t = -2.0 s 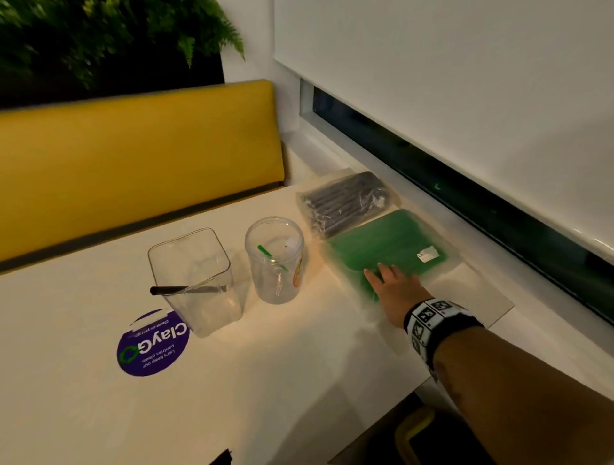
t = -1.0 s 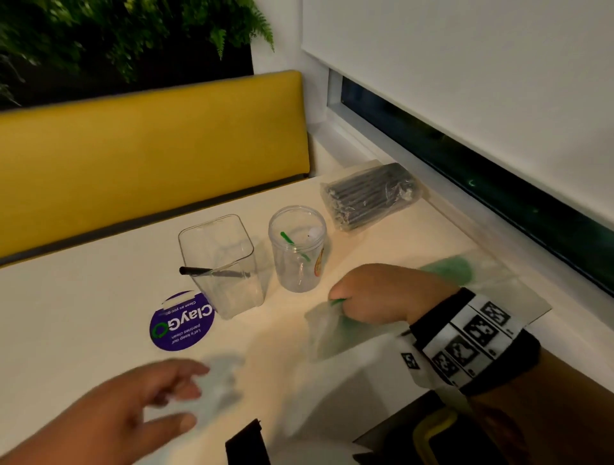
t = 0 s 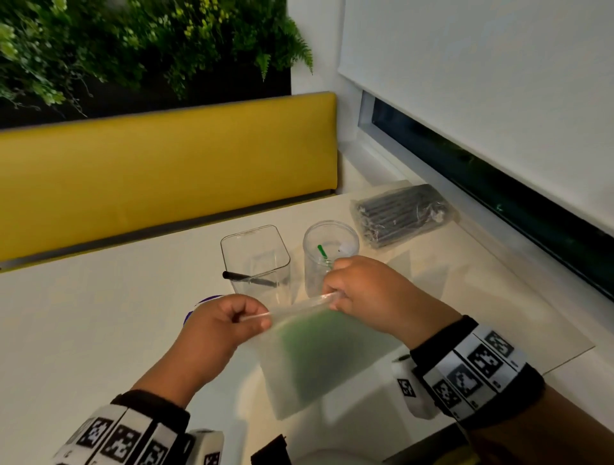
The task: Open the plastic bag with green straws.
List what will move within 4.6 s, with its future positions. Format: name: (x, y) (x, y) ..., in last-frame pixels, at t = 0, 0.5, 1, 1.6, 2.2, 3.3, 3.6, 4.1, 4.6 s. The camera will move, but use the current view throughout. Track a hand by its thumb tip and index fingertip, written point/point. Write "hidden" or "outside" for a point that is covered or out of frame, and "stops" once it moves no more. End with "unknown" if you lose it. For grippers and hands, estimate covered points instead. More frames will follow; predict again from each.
translucent plastic bag for green straws: (331, 350) (329, 347) (347, 352) (344, 356) (334, 364) (323, 366) (332, 368) (338, 375) (320, 383)
left hand: (270, 323)/(266, 323) (262, 340)/(268, 327) (360, 302)/(359, 305) (283, 341)/(285, 341) (329, 310)/(331, 319) (306, 313)/(308, 314) (328, 353)/(329, 319) (314, 331)/(326, 331) (304, 372)/(327, 343)
right hand: (328, 304)/(323, 297) (388, 288)/(387, 288) (370, 294)/(371, 293) (390, 279)/(389, 281) (343, 319)/(348, 318) (339, 357)/(328, 337) (360, 384)/(330, 337) (327, 354)/(330, 352) (330, 330)/(316, 310)

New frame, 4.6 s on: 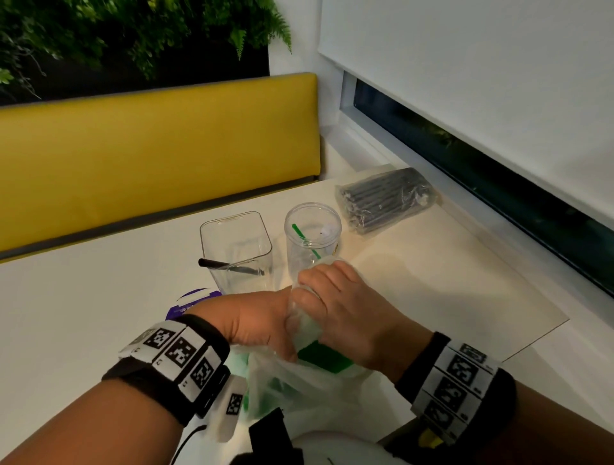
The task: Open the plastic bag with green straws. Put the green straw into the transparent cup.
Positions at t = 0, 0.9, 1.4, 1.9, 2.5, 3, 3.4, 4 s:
translucent plastic bag for green straws: (312, 374) (316, 363) (321, 365) (320, 355) (330, 345) (332, 350) (331, 346) (339, 343)
bundle of green straws: hidden hidden hidden hidden (310, 328) (317, 328) (324, 315) (420, 101)
left hand: (295, 364)/(318, 333) (274, 360)/(270, 354) (291, 321)/(302, 324) (297, 346)/(311, 298) (279, 343)/(305, 288) (302, 335)/(313, 311) (280, 327)/(290, 309) (294, 330)/(303, 298)
right hand: (320, 319)/(305, 299) (357, 315)/(347, 318) (313, 343)/(317, 340) (297, 346)/(294, 326) (324, 328)/(314, 317) (304, 339)/(314, 325) (333, 327)/(326, 319) (388, 78)/(405, 57)

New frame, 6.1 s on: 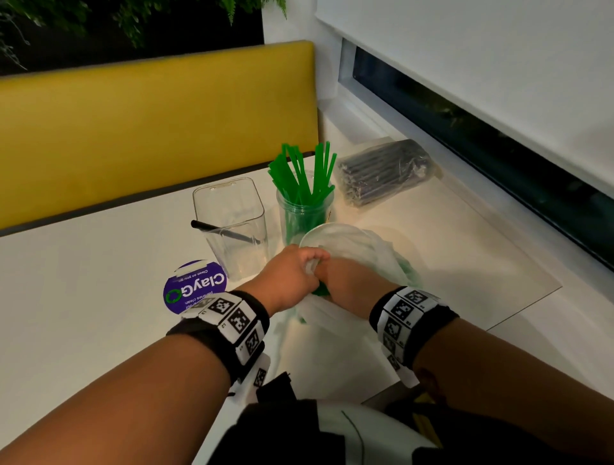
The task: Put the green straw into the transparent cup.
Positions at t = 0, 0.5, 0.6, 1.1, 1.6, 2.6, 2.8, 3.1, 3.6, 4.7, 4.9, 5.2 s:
bundle of green straws: hidden (327, 278) (330, 265) (395, 118) (325, 156) hidden hidden hidden hidden hidden hidden hidden
bundle of green straws: hidden hidden hidden hidden hidden hidden hidden hidden hidden (363, 194) (386, 55) (319, 89)
left hand: (313, 282)/(332, 257) (297, 295)/(320, 268) (302, 299)/(324, 275) (310, 286)/(326, 254) (309, 286)/(324, 257) (310, 287)/(323, 256) (311, 285)/(325, 253) (307, 290)/(329, 258) (315, 293)/(326, 232) (301, 273)/(311, 240) stops
right hand: (326, 288)/(322, 284) (339, 291)/(336, 286) (339, 284)/(329, 273) (360, 114)/(368, 111) (302, 146)/(309, 143) (278, 163)/(269, 133) (290, 138)/(285, 124) (330, 271)/(334, 275) (309, 285)/(311, 283) (336, 195)/(338, 190) (361, 28)/(373, 26) (292, 87)/(301, 85)

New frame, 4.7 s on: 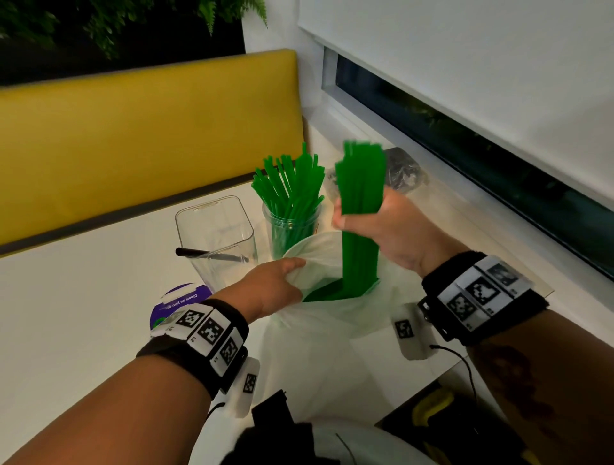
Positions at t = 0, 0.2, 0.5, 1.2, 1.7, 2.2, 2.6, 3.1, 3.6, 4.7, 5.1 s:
translucent plastic bag for green straws: (336, 316) (338, 317) (337, 315) (339, 313) (338, 311) (336, 308) (336, 306) (339, 307) (343, 311) (348, 319) (351, 308)
bundle of green straws: (361, 216) (383, 77) (310, 108) (283, 146) (276, 170) hidden hidden hidden hidden hidden hidden
bundle of green straws: hidden hidden hidden hidden hidden hidden hidden hidden hidden (368, 211) (409, 111)
left hand: (297, 296)/(306, 259) (298, 298)/(308, 259) (299, 297)/(307, 260) (302, 292)/(309, 254) (301, 288)/(308, 253) (301, 288)/(307, 254) (300, 288)/(307, 254) (301, 289)/(310, 248) (314, 295)/(320, 240) (322, 310)/(332, 291) (337, 218)/(251, 182)
right hand: (333, 218)/(335, 211) (357, 49)/(369, 47) (282, 106)/(291, 104) (271, 117)/(335, 42) (276, 163)/(274, 154) (236, 153)/(221, 130) (253, 93)/(259, 67) (276, 166)/(281, 135) (314, 292)/(312, 287) (341, 203)/(340, 204) (379, 103)/(389, 99)

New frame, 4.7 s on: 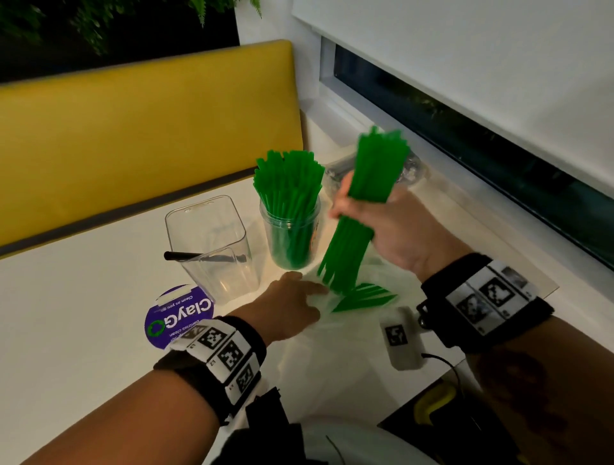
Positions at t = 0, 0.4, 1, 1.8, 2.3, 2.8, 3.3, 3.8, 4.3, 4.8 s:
translucent plastic bag for green straws: (345, 321) (347, 310) (347, 310) (347, 310) (347, 310) (352, 310) (351, 314) (351, 314) (352, 315) (348, 318)
bundle of green straws: (363, 211) (406, 103) (326, 110) hidden hidden hidden hidden hidden hidden hidden
bundle of green straws: (365, 297) (365, 297) (365, 297) (365, 297) (365, 297) (365, 297) (342, 309) (341, 293) (353, 284) (409, 193)
left hand: (318, 312)/(329, 292) (331, 218)/(242, 182) (316, 207)/(269, 179) (318, 207)/(283, 183) (317, 235)/(275, 238) (308, 300)/(299, 286) (328, 288)/(313, 278) (291, 277)/(296, 277) (288, 282)/(289, 275) (299, 291)/(285, 274)
right hand: (335, 203)/(333, 204) (374, 96)/(384, 91) (304, 97)/(312, 94) (273, 132)/(269, 106) (330, 214)/(333, 229) (339, 305)/(325, 282) (326, 309)/(320, 280) (340, 299)/(331, 289) (335, 298)/(343, 293) (372, 163)/(377, 164)

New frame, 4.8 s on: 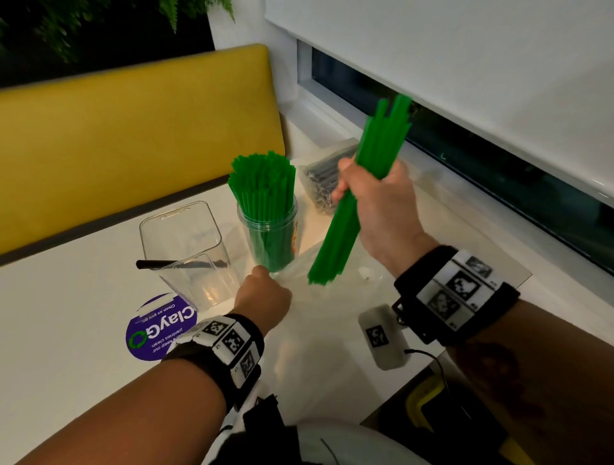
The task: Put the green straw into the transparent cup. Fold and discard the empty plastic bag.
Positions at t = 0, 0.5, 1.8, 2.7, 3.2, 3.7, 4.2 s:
translucent plastic bag for green straws: (331, 316) (333, 316) (333, 316) (333, 316) (333, 316) (353, 303) (368, 289)
bundle of green straws: (363, 190) (349, 76) (286, 99) hidden hidden hidden hidden
single green straw: hidden hidden hidden hidden (307, 204) (323, 220) (323, 220)
left hand: (282, 293)/(268, 277) (304, 217)/(234, 194) (301, 213)/(255, 182) (300, 211)/(253, 184) (299, 216)/(251, 195) (319, 286)/(307, 300) (322, 284)/(313, 296)
right hand: (342, 163)/(347, 164) (324, 59)/(337, 52) (270, 97)/(276, 100) (236, 115)/(232, 88) (261, 86)/(268, 77) (349, 260)/(385, 234) (353, 346)/(335, 296)

